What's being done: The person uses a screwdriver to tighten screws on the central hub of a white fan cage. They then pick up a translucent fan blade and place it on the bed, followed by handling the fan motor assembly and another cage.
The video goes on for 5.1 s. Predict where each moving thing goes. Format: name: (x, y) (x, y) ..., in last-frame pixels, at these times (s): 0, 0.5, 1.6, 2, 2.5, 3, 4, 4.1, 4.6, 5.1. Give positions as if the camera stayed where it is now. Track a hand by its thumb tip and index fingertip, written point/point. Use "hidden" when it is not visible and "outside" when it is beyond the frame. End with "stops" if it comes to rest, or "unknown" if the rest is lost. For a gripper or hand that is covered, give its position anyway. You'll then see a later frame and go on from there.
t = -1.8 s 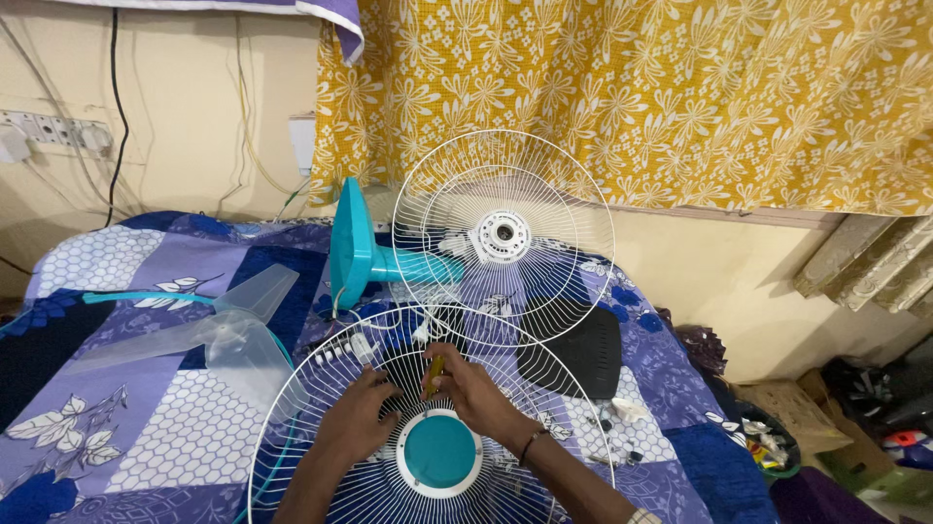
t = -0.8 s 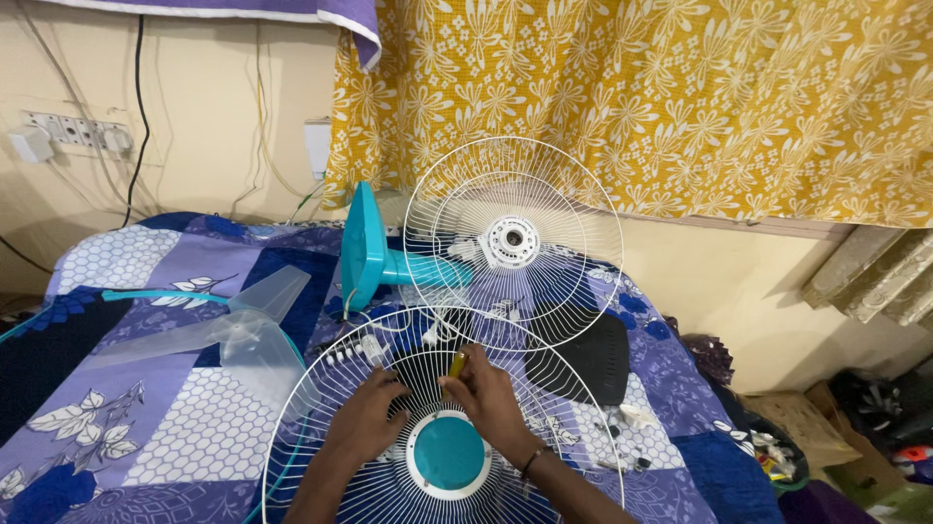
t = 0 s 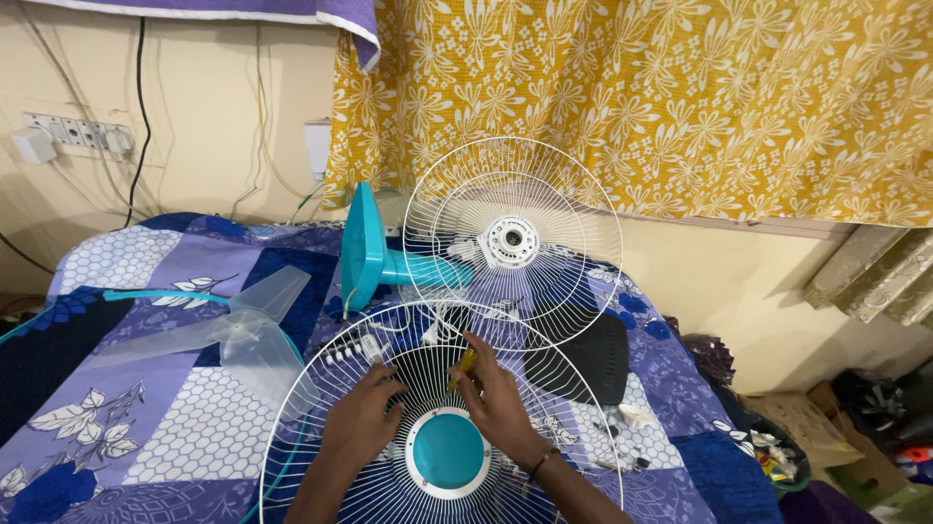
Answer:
yellow-handled screwdriver: (464, 367) (461, 376) (436, 374) (429, 375) (437, 374) (453, 361) (460, 380) (460, 381) (459, 382) (441, 381)
right hand: (457, 376)/(463, 334) (461, 380)/(457, 340) (435, 382)/(425, 355) (427, 389)/(418, 357) (429, 384)/(434, 359) (440, 371)/(455, 349) (468, 384)/(453, 368) (467, 383)/(453, 369) (466, 386)/(453, 373) (447, 385)/(429, 362)

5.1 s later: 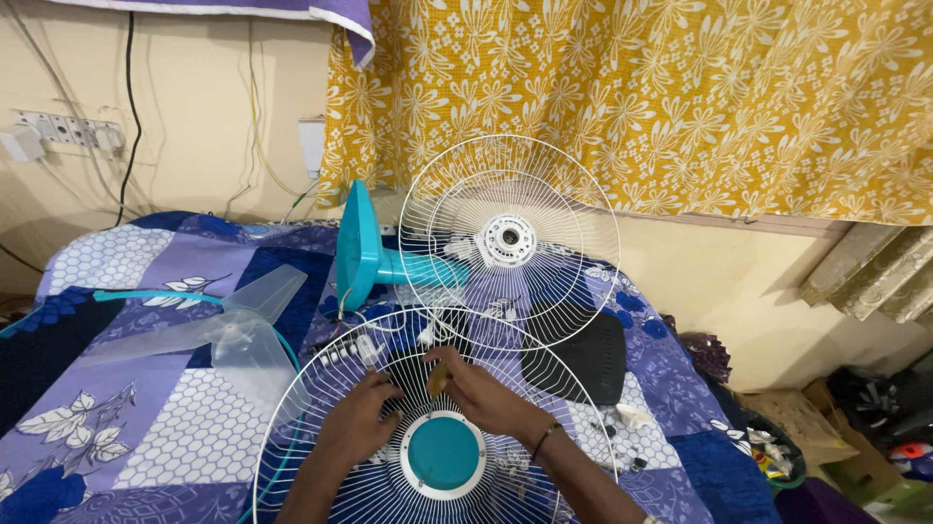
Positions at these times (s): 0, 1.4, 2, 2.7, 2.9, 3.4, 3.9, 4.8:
yellow-handled screwdriver: (437, 380) (428, 375) (433, 369) (435, 368) (428, 380) (467, 362) (489, 363) (520, 374)
left hand: (401, 416)/(399, 396) (401, 421)/(399, 397) (400, 424)/(399, 399) (401, 424)/(400, 399) (400, 425)/(401, 396) (408, 420)/(404, 395) (406, 423)/(404, 393) (475, 489)/(468, 400)
right hand: (443, 384)/(425, 360) (430, 389)/(412, 361) (428, 381)/(423, 350) (418, 381)/(433, 361) (409, 391)/(425, 373) (446, 369)/(467, 361) (477, 370)/(483, 343) (513, 378)/(522, 343)

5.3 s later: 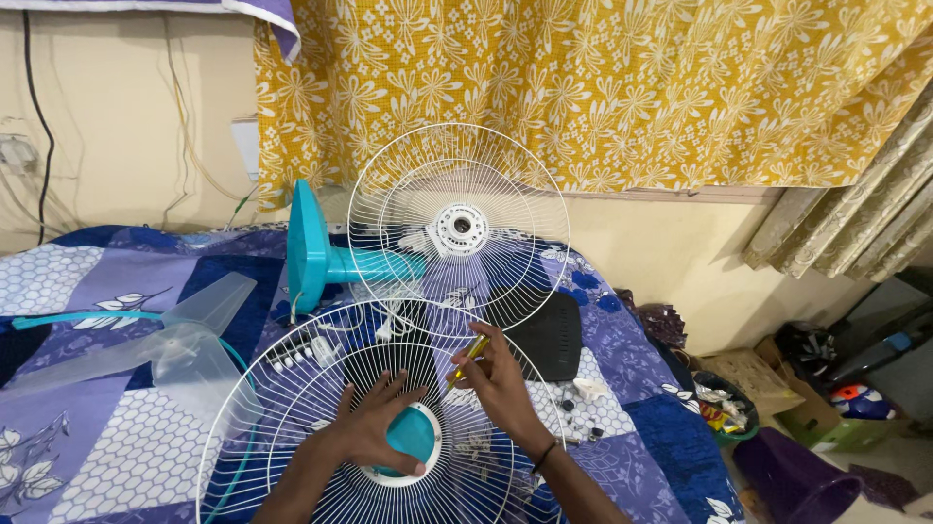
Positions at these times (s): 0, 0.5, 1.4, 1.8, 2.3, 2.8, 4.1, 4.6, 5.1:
yellow-handled screwdriver: (468, 360) (470, 377) (465, 390) stops
left hand: (419, 478)/(421, 393) (426, 452)/(418, 393) (422, 437)/(418, 391) (430, 442)/(418, 396) (432, 444)/(418, 396) (433, 450)/(416, 396) stops
right hand: (462, 359)/(471, 325) (468, 378)/(474, 340) (460, 396)/(459, 361) (460, 395)/(459, 361) (458, 395)/(458, 361) (461, 394)/(461, 360) (439, 397)/(461, 383) (459, 388)/(472, 340) (454, 393)/(463, 351)

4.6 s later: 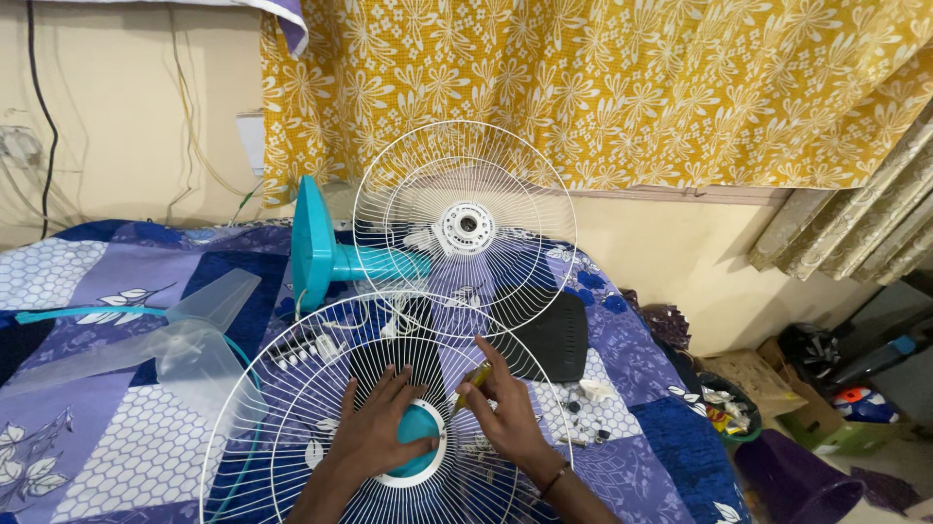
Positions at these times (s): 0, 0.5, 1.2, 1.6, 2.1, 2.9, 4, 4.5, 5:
yellow-handled screwdriver: (472, 386) (470, 389) (459, 399) (478, 383) (474, 389) (465, 394) (480, 373) (481, 367) (467, 386)
left hand: (436, 449)/(421, 393) (437, 450)/(421, 392) (437, 450)/(422, 392) (437, 451)/(420, 394) (437, 450)/(421, 391) (417, 412)/(416, 383) (426, 428)/(421, 389) (431, 494)/(425, 383) (410, 391)/(402, 372)
right hand: (464, 387)/(478, 339) (459, 391)/(468, 349) (441, 414)/(460, 404) (468, 383)/(479, 382) (467, 391)/(475, 349) (454, 397)/(456, 357) (465, 370)/(478, 341) (475, 363)/(485, 323) (460, 387)/(461, 354)

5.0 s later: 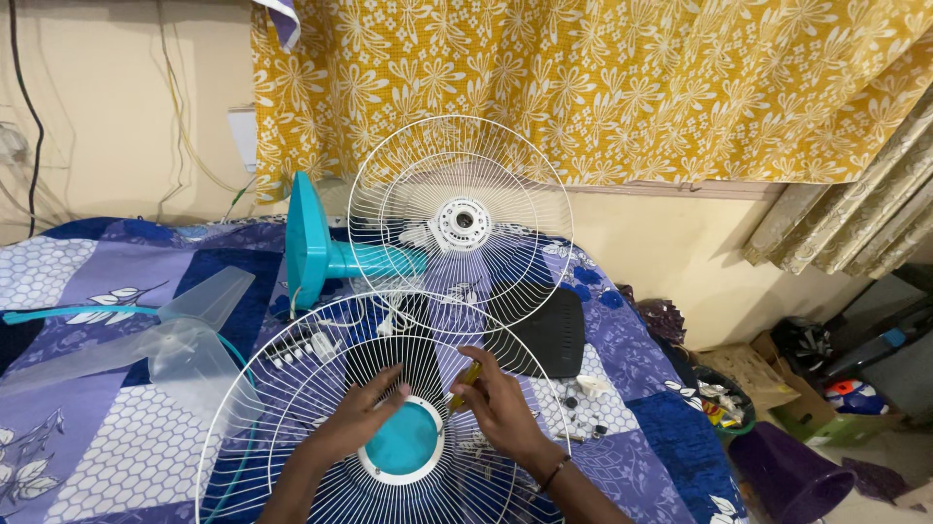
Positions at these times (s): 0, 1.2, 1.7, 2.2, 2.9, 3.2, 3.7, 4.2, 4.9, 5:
left hand: (406, 389)/(398, 370) (394, 377)/(401, 370) (393, 374)/(400, 368) (381, 364)/(390, 366) (382, 366)/(392, 367) (386, 371)/(394, 371) (409, 392)/(402, 382) (405, 403)/(408, 384) (366, 371)/(382, 363) (363, 368)/(377, 357)
right hand: (457, 385)/(458, 352) (462, 376)/(468, 375) (465, 389)/(471, 343) (462, 394)/(463, 350) (447, 405)/(446, 367) (440, 406)/(445, 377) (437, 407)/(461, 380) (471, 381)/(479, 350) (466, 396)/(466, 353) (467, 396)/(466, 354)

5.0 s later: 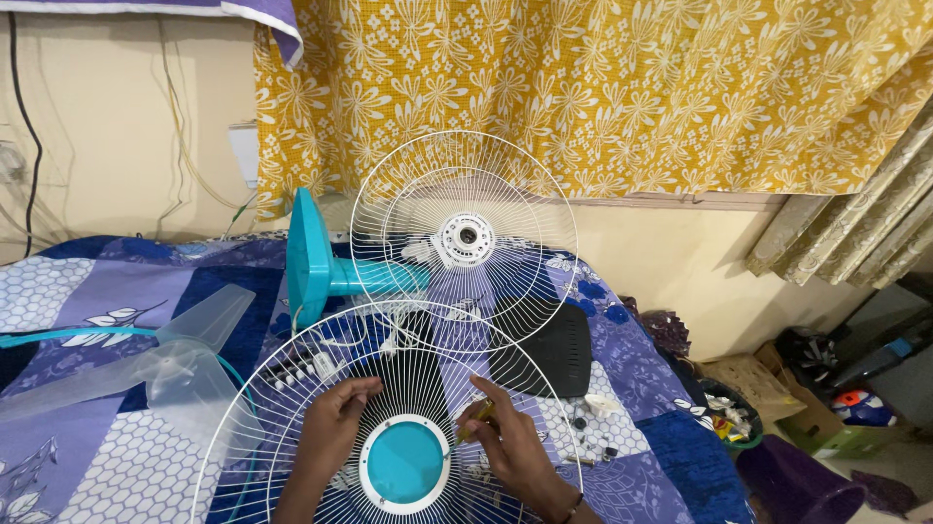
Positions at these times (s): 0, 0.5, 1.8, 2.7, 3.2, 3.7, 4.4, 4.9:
yellow-handled screwdriver: (475, 418) (468, 416) (472, 413) (473, 411) (474, 413) (474, 412) (467, 412) (443, 409)
left hand: (365, 391)/(379, 380) (363, 390)/(376, 377) (383, 403)/(386, 388) (396, 421)/(392, 395) (397, 423)/(392, 400) (392, 417)/(388, 396) (396, 422)/(391, 399) (397, 429)/(395, 405)
right hand: (472, 422)/(471, 377) (455, 423)/(462, 400) (470, 418)/(476, 386) (470, 414)/(476, 380) (475, 414)/(479, 384) (475, 418)/(477, 386) (458, 419)/(466, 394) (432, 425)/(428, 381)

